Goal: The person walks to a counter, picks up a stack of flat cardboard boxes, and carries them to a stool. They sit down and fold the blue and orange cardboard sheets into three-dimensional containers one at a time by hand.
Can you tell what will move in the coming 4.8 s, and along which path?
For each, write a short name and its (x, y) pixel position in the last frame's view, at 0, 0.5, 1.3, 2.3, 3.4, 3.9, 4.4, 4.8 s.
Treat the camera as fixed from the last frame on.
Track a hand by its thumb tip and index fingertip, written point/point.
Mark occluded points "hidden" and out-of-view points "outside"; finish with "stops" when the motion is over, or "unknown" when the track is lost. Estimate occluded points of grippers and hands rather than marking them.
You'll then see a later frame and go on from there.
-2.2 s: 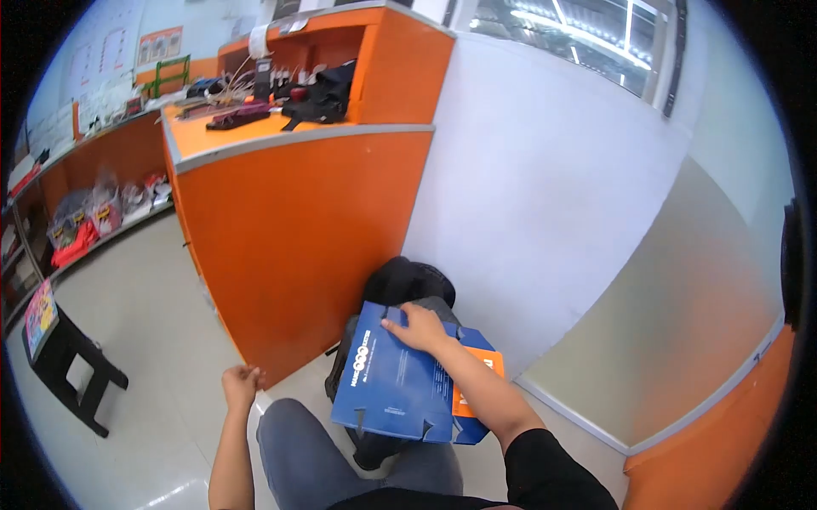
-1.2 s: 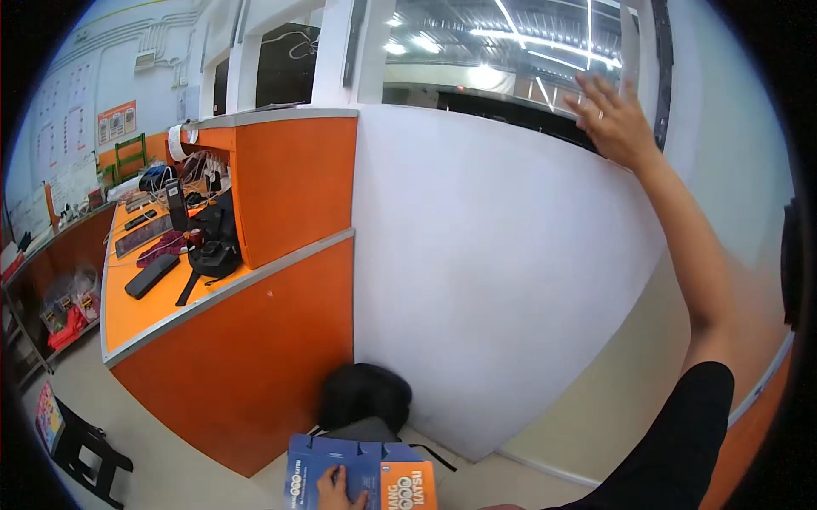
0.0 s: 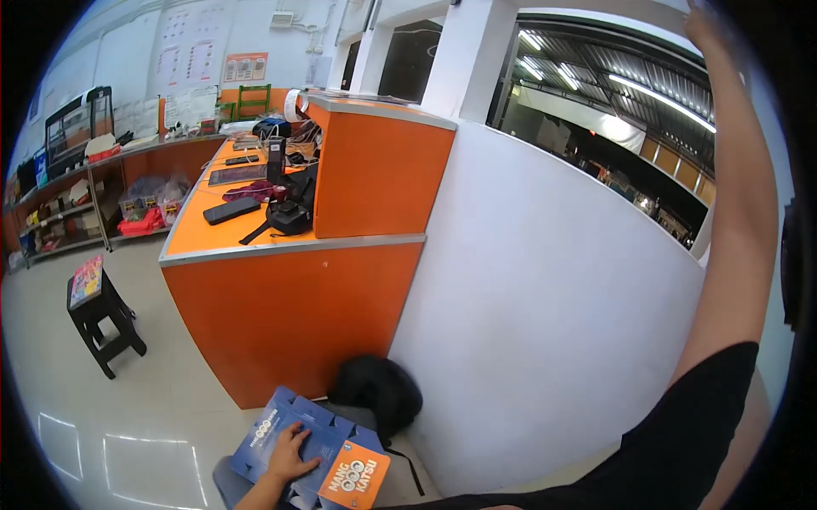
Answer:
left hand: (319, 461)/(306, 432) (294, 437)/(291, 424) (176, 439)/(179, 440) (282, 422)/(276, 405) (255, 454)/(259, 452) (237, 442)/(243, 435) (268, 432)/(259, 395) (302, 447)/(294, 415)

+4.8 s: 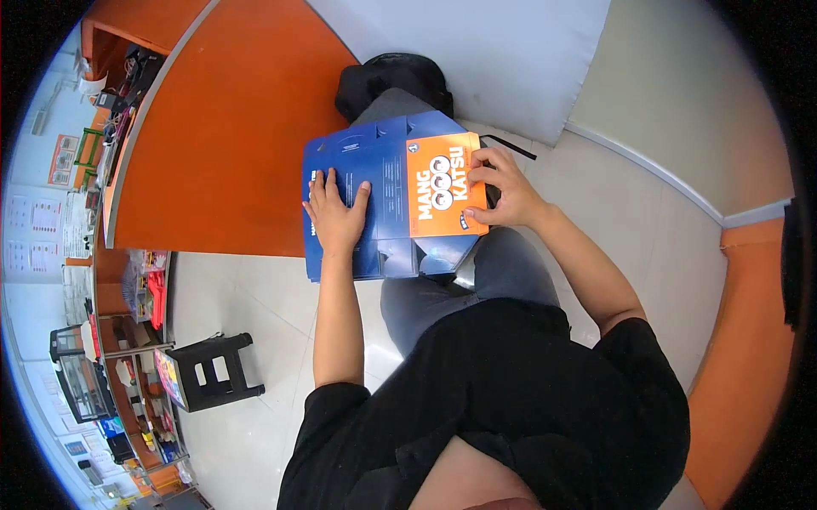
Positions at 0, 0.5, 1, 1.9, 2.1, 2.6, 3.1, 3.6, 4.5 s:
right hand: (472, 214)/(476, 189) (472, 210)/(478, 187) (475, 207)/(478, 185) (480, 186)/(477, 182) (477, 186)/(471, 178) (477, 186)/(473, 178) (485, 187)/(476, 180) (494, 185)/(479, 186) (487, 186)/(479, 184)

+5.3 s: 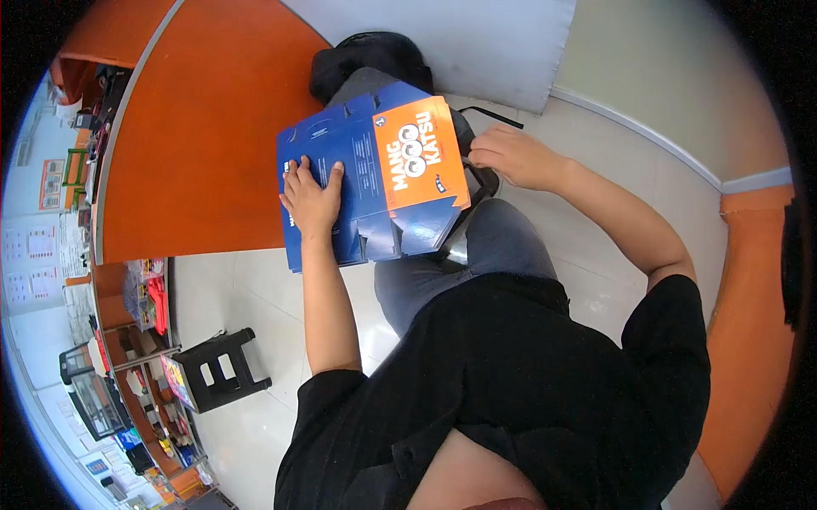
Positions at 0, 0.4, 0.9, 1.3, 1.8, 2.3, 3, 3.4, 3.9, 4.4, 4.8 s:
stack of flat cardboard boxes: (370, 176) (393, 163) (409, 158) (418, 157) (446, 150) (239, 166) (348, 202) (339, 212) (300, 261) (296, 281) (323, 303)
blue and orange cardboard box sheet: hidden hidden hidden hidden hidden (240, 167) (354, 169) (362, 180) (352, 194) (352, 202) (359, 196)
left hand: (340, 167)/(301, 159) (330, 167)/(306, 159) (463, 202)/(462, 158) (456, 202)/(461, 164) (437, 202)/(436, 162) (129, 249)/(139, 223) (314, 232)/(280, 224) (309, 226)/(266, 223) (301, 228)/(276, 231) (314, 233)/(285, 225) (307, 224)/(272, 223)
right hand: (487, 166)/(480, 163) (472, 144)/(469, 149) (465, 155)/(460, 168) (458, 166)/(453, 176) (531, 211)/(529, 214) (557, 220)/(560, 208) (441, 159)/(453, 118) (446, 211)/(452, 158) (445, 199)/(460, 145) (446, 197)/(454, 149) (438, 178)/(430, 150)

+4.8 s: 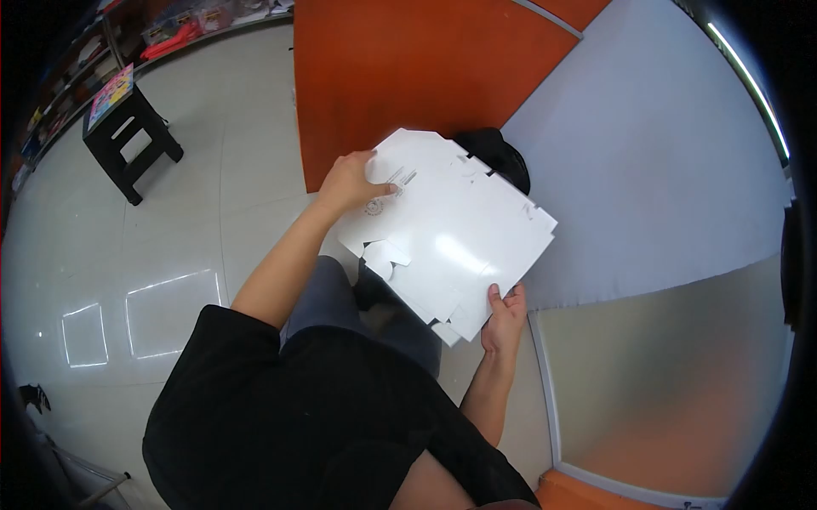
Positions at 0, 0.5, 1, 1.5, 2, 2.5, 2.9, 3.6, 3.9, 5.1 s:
blue and orange cardboard box sheet: (444, 229) (497, 203) (478, 209) (488, 214) (485, 213) (472, 215) (463, 229) (434, 256) (417, 260) (437, 244)
left hand: (392, 190)/(371, 152) (403, 150)/(383, 126) (402, 167)/(389, 133) (381, 179)/(380, 137) (398, 214)/(396, 165) (385, 211)/(383, 163) (315, 209)/(386, 182) (395, 253)/(431, 245) (404, 268)/(431, 237) (429, 300)/(444, 269)
right hand: (492, 285)/(503, 268) (535, 288)/(560, 270) (517, 266)/(533, 255) (534, 294)/(541, 278) (552, 277)/(547, 256) (537, 262)/(538, 260) (532, 262)/(537, 272) (449, 309)/(461, 329) (395, 307)/(423, 301) (444, 270)/(520, 251)

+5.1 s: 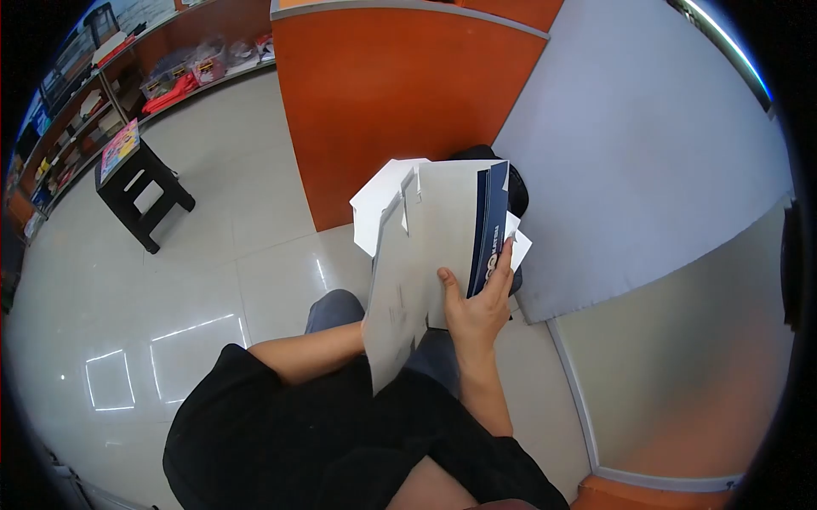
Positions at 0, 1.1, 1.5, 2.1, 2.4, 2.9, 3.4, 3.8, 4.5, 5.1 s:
blue and orange cardboard box sheet: (437, 249) (501, 230) (479, 263) (454, 267) (445, 264) (472, 245) (473, 262) (416, 197) (438, 225) (439, 240)
left hand: (436, 300)/(448, 272) (404, 223)/(442, 213) (455, 274)/(450, 231) (412, 226)/(430, 240) (405, 227)/(423, 239) (388, 250)/(431, 246) (406, 270)/(400, 245) (362, 215)/(353, 204) (416, 223)/(410, 219) (407, 224)/(402, 223)
right hand: (446, 271)/(514, 242) (513, 245)/(538, 243) (464, 277)/(481, 269) (446, 320)/(440, 301) (439, 320)/(434, 297) (497, 268)/(512, 253) (469, 280)/(472, 262) (546, 276)/(550, 251) (488, 251)/(493, 246) (485, 270)/(488, 240)

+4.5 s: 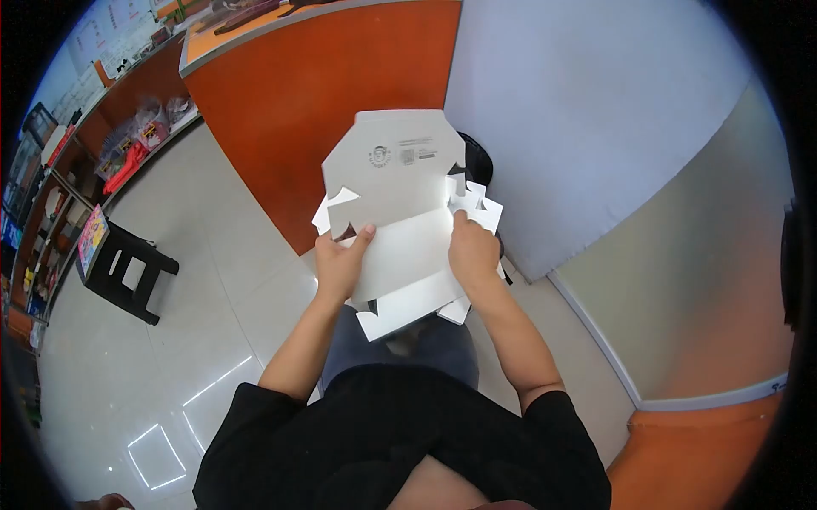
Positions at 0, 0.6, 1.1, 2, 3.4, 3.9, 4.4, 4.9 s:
blue and orange cardboard box sheet: (398, 223) (406, 236) (406, 235) (402, 237) (406, 238) (406, 239) (397, 242) (398, 242)
left hand: (373, 230)/(369, 227) (368, 231)/(366, 231) (369, 233)/(367, 231) (373, 232)/(367, 230) (403, 281)/(369, 261) (411, 290)/(377, 273) (357, 210)/(335, 221) (362, 220)/(342, 213)
right hand: (458, 232)/(462, 226) (462, 252)/(458, 220) (469, 258)/(457, 227) (438, 254)/(428, 211) (435, 269)/(438, 257) (425, 276)/(438, 259) (428, 268)/(440, 262) (433, 267)/(444, 263)

